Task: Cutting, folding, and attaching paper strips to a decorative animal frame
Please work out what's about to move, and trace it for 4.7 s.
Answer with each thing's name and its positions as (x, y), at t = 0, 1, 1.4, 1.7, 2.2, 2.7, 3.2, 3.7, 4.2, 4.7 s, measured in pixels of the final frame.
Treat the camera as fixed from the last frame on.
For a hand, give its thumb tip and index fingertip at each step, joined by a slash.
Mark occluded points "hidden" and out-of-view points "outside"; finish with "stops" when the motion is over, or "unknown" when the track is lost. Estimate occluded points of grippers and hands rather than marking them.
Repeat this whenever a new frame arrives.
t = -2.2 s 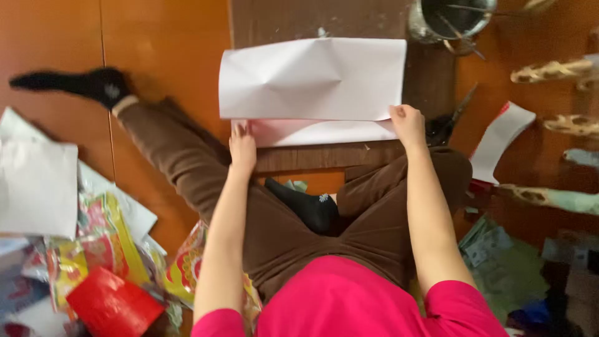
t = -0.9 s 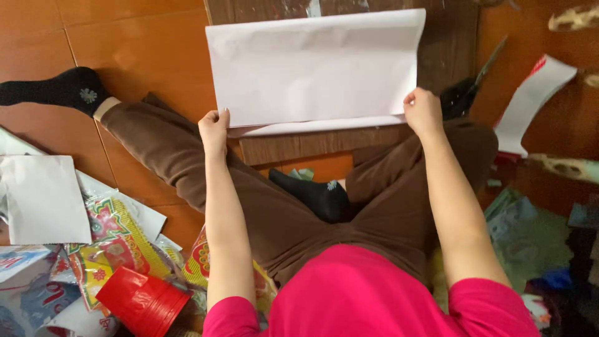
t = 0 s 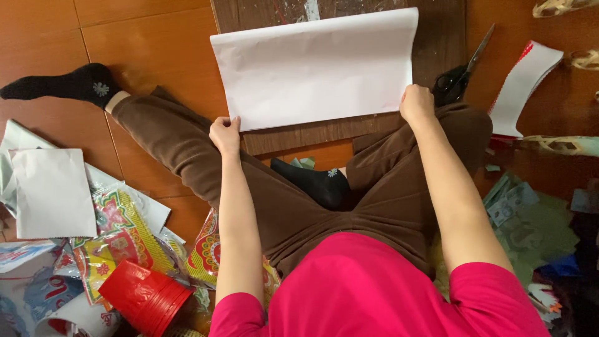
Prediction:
large folded white paper sheet: (317, 71) (324, 80) (327, 86) (325, 86) (311, 80) (309, 81) (307, 89) (301, 94) (304, 97) (306, 91)
black-handled scissors: (463, 73) (463, 73) (463, 73) (463, 73) (463, 73) (463, 73) (463, 73) (463, 73) (446, 73) (445, 70)
left hand: (239, 119)/(235, 121) (240, 119)/(233, 106) (310, 71)/(294, 47) (309, 76)/(295, 49) (255, 65)/(237, 47) (261, 68)/(236, 50) (243, 122)/(222, 107) (233, 143)/(229, 138) stops
right hand: (408, 103)/(402, 105) (413, 102)/(413, 100) (417, 108)/(419, 105) (384, 93)/(384, 92) (335, 43)/(338, 12) (321, 100)/(324, 77) (306, 121)/(307, 96) (318, 121)/(316, 96) (413, 88)/(418, 85) (418, 82)/(439, 70)

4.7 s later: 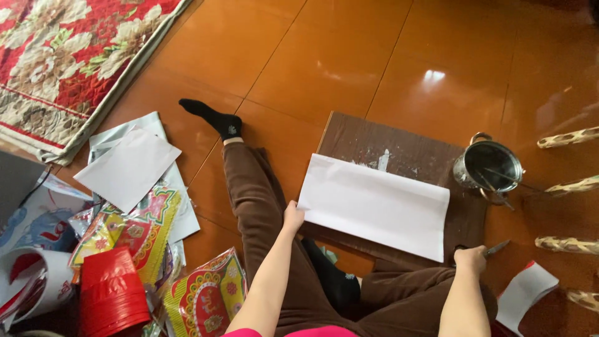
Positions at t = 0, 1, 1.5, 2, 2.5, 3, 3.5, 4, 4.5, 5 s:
large folded white paper sheet: (374, 206) (385, 201) (390, 204) (391, 208) (395, 204) (395, 199) (394, 202) (395, 199) (392, 202) (392, 210)
black-handled scissors: (485, 252) (445, 238) (379, 218) (378, 221) (383, 218) (347, 266) (341, 246) (338, 241) (337, 234) (338, 226)
left hand: (302, 211)/(302, 204) (317, 218)/(320, 212) (320, 219)/(324, 213) (329, 211)/(325, 209) (339, 219)/(331, 208) (335, 219)/(326, 208) (333, 222)/(325, 212) (336, 219)/(322, 201) (336, 215)/(319, 192) (333, 216)/(320, 191)
right hand: (460, 250)/(479, 251) (436, 241)/(453, 234) (375, 233)/(383, 224) (373, 240)/(381, 231) (377, 237)/(385, 225) (350, 271)/(344, 269) (337, 250)/(335, 252) (329, 249)/(330, 253) (325, 238)/(329, 250) (328, 227)/(330, 238)

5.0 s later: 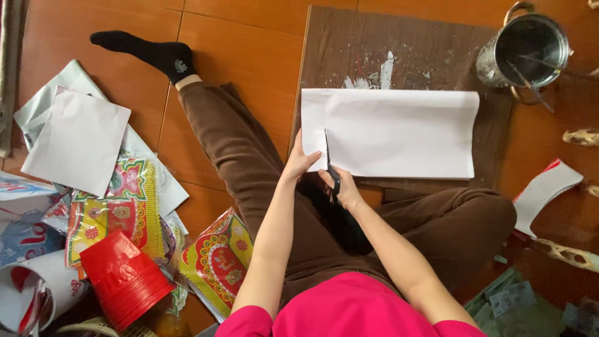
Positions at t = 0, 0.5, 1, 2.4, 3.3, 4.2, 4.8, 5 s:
large folded white paper sheet: (389, 133) (389, 134) (393, 137) (399, 146) (399, 146) (396, 145) (402, 140) (390, 124)
black-handled scissors: (330, 168) (327, 153) (329, 145) (326, 134) (387, 149) (376, 149) (381, 156) (372, 193)
narrow white paper strip: hidden hidden hidden (316, 136) (273, 110) (269, 106) stops
left hand: (323, 154)/(303, 126) (327, 154)/(305, 126) (325, 158)/(306, 129) (321, 166)/(305, 134) (270, 133)/(258, 114) (335, 163)/(329, 158) (342, 168)/(333, 150) (330, 153)/(320, 135)
right hand: (320, 169)/(325, 178) (312, 149)/(316, 161) (315, 144)/(328, 129) (307, 134)/(318, 113) (377, 167)/(388, 161) (367, 166)/(382, 152) (369, 170)/(386, 155) (365, 210)/(368, 187)

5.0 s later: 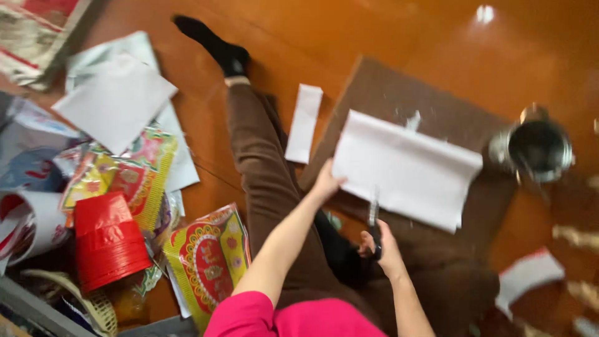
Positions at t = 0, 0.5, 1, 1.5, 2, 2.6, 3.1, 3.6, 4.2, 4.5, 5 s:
black-handled scissors: (374, 225) (359, 214) (429, 220) (473, 207) (470, 206) (457, 208) (457, 188) (390, 153) (408, 157) (345, 144) (410, 193)
left hand: (343, 180)/(340, 162) (353, 189)/(342, 163) (350, 184)/(338, 158) (350, 187)/(338, 159) (349, 185)/(333, 155) (343, 191)/(335, 159) (342, 193)/(335, 160) (343, 191)/(334, 158) (349, 192)/(339, 156) (344, 190)/(335, 157) (343, 186)/(334, 154)
right hand: (365, 238)/(371, 219) (350, 218)/(356, 203) (434, 219)/(427, 216) (466, 220)/(478, 209) (463, 222)/(474, 210) (452, 223)/(465, 214) (446, 201)/(468, 185) (390, 173)/(394, 155) (400, 172)/(408, 164) (342, 162)/(347, 146) (393, 203)/(405, 199)

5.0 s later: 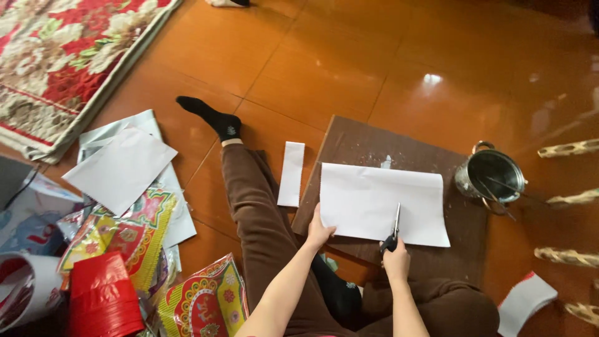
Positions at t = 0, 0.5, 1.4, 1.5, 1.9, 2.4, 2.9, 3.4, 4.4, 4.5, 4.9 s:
left hand: (332, 230)/(321, 201) (336, 230)/(334, 222) (322, 227)/(320, 225) (321, 227)/(320, 226) (321, 227)/(320, 226) (321, 227)/(320, 226) stops

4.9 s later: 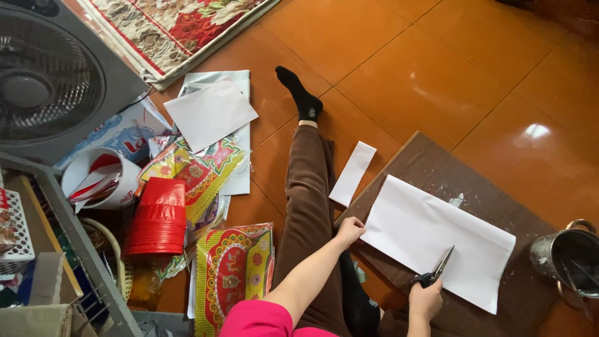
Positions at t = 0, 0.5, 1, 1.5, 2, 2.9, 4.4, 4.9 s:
left hand: (364, 230)/(364, 228) (366, 230)/(366, 228) (365, 230)/(365, 229) (364, 230)/(364, 229) (364, 230)/(364, 229) (364, 228)/(363, 227) (362, 218)/(357, 213) (366, 216)/(363, 221)

